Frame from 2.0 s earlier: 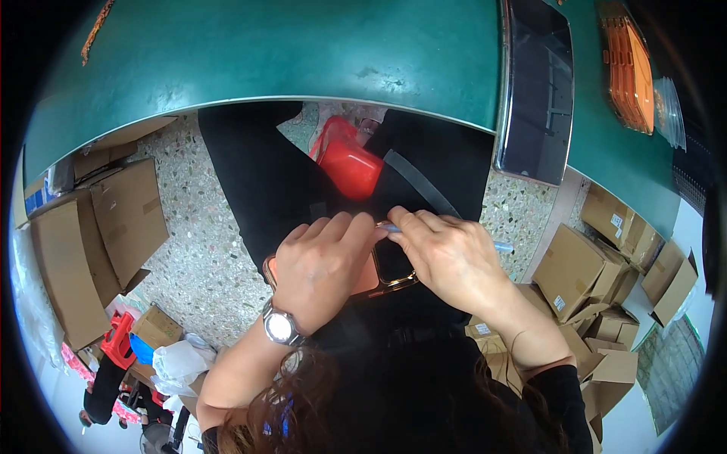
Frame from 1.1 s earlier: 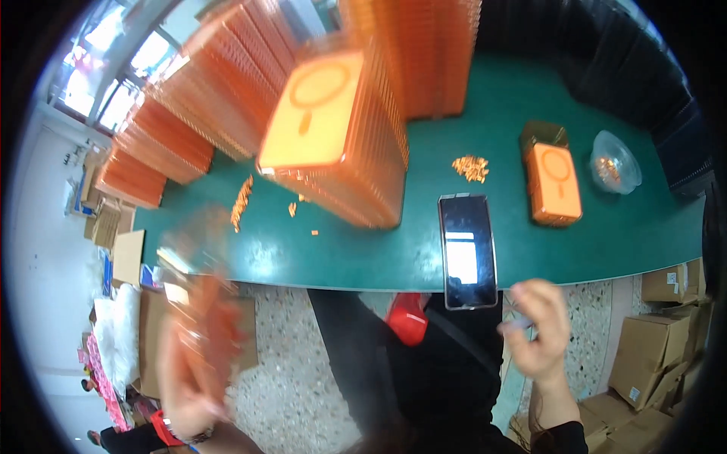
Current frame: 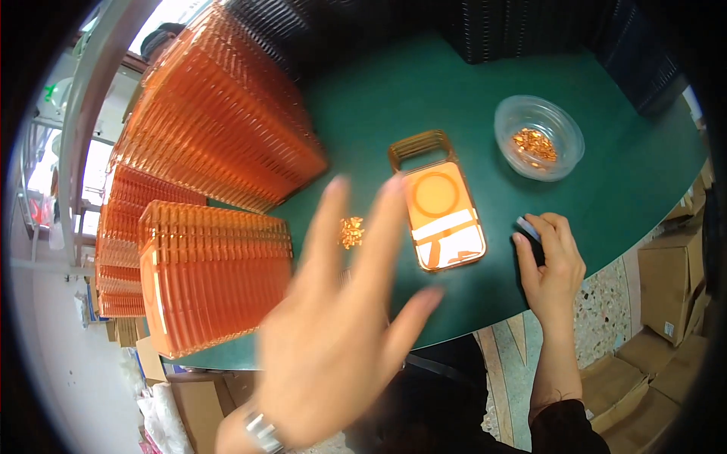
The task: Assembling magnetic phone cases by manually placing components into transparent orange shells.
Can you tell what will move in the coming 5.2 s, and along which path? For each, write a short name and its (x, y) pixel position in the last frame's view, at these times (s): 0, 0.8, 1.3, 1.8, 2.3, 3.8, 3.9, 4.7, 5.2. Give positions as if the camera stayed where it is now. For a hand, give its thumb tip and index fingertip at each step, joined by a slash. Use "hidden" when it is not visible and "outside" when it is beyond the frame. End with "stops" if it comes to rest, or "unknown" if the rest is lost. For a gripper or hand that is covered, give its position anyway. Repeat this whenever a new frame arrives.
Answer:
transparent orange phone case: (438, 202) (333, 380) (363, 406) (359, 406) (365, 414) (370, 424) stops
light blue pen-shaped tool: (533, 232) (544, 234) (407, 261) (443, 273) (430, 268) (391, 391) (396, 389) stops
left hand: (413, 293)/(365, 180) (283, 419)/(301, 325) (339, 415)/(345, 386) (346, 406)/(344, 385) (349, 409)/(350, 397) (369, 402)/(363, 403) stops
right hand: (518, 236)/(529, 219) (532, 226)/(540, 208) (409, 266)/(383, 232) (428, 280)/(421, 262) (416, 264)/(422, 259) (377, 402)/(368, 386) (379, 402)/(371, 385) (387, 402)/(376, 387) (382, 404)/(377, 393)

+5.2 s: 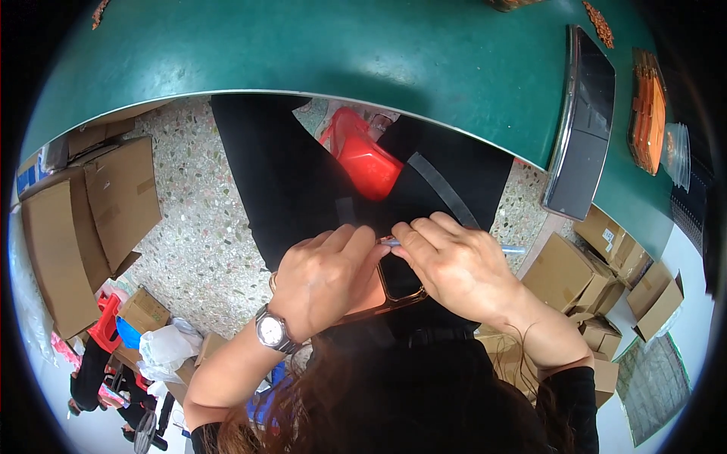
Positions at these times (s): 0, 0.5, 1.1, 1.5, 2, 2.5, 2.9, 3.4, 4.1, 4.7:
transparent orange phone case: (358, 285) (354, 281) (351, 264) (347, 259) (349, 272) (351, 266) (349, 262) (335, 253) (348, 227) (349, 229)
light blue pen-shaped tool: (451, 245) (410, 216) outside outside (413, 226) (413, 218) (428, 222) (413, 214) (168, 8) (148, 10)
left hand: (381, 251)/(361, 253) (353, 256)/(358, 245) (340, 239)/(346, 228) (331, 233)/(333, 230) (331, 238)/(338, 232) (343, 236)/(336, 230) (358, 232)/(341, 232) (348, 218)/(345, 212) (336, 202)/(339, 198) (337, 204)/(339, 202)
right hand: (404, 254)/(404, 233) (360, 163)/(323, 85) outside outside (375, 237)/(372, 226) (381, 231)/(378, 213) (385, 234)/(382, 208) (351, 222)/(355, 178) (153, 23)/(121, 26) (139, 20)/(144, 15)

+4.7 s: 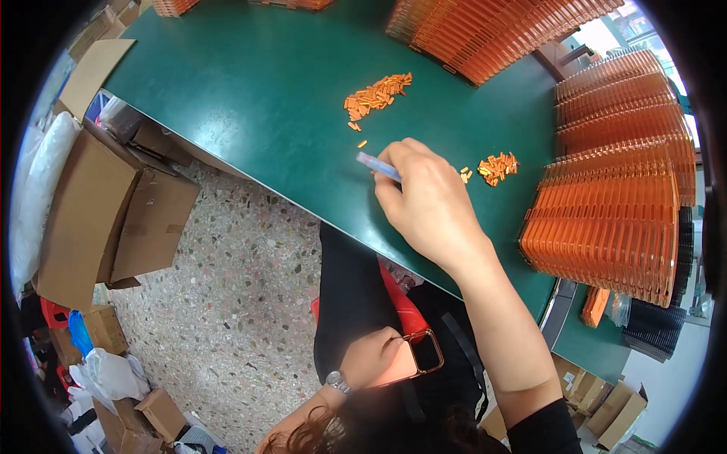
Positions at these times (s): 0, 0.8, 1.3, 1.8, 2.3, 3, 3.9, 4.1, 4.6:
transparent orange phone case: (401, 359) (390, 361) (414, 370) (410, 367) (407, 368) (411, 377) (410, 379) (411, 382) (413, 385)
light blue pen-shaped tool: (398, 175) (412, 315) (459, 350) (453, 349) (457, 355) (463, 364) stops
left hand: (399, 341)/(396, 340) (382, 345)/(380, 341) (415, 350)/(414, 349) (412, 350)/(409, 349) (417, 354)/(411, 353) (412, 363)/(419, 357) (417, 363)/(415, 358) (416, 367)/(415, 360) (418, 367)/(416, 364)
right hand: (390, 176)/(390, 172) (404, 312)/(408, 302) (436, 353)/(440, 345) (431, 354)/(432, 344) (429, 357)/(431, 347) (434, 364)/(436, 347) (429, 364)/(432, 354) (434, 367)/(435, 355) (437, 373)/(434, 355)

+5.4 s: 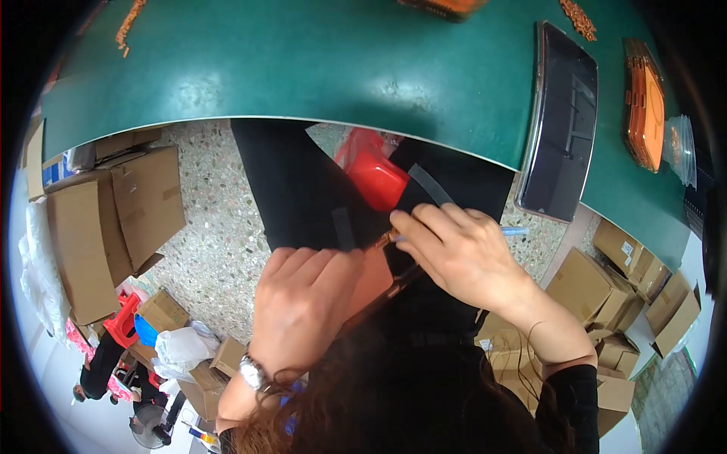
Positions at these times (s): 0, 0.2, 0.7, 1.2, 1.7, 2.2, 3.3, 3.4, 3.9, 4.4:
transparent orange phone case: (363, 281) (351, 299) (330, 313) hidden hidden hidden hidden hidden hidden hidden
transparent orange phone case: (650, 106) (650, 106) (650, 106) (650, 106) (651, 105) (668, 129) (329, 228) (326, 225) (312, 210) (282, 221)
light blue pen-shaped tool: (458, 234) (453, 259) (485, 320) (621, 237) (656, 174) (678, 167) (163, 17) (164, 22) (163, 23) (205, 162)
small orange button piece: (125, 52) (125, 52) (125, 52) (125, 52) (125, 52) (125, 52) (125, 52) (125, 52) (126, 55) (157, 179)
left hand: (348, 270)/(348, 263) (346, 323)/(336, 300) (304, 393)/(302, 293) unknown
right hand: (409, 249)/(402, 218) (397, 277)/(398, 251) (446, 310)/(485, 277) (609, 220)/(634, 203) (641, 107)/(668, 114) (672, 159)/(682, 144) (144, 33)/(147, 27) (148, 38)/(150, 31) (149, 39)/(154, 32) (200, 177)/(186, 164)

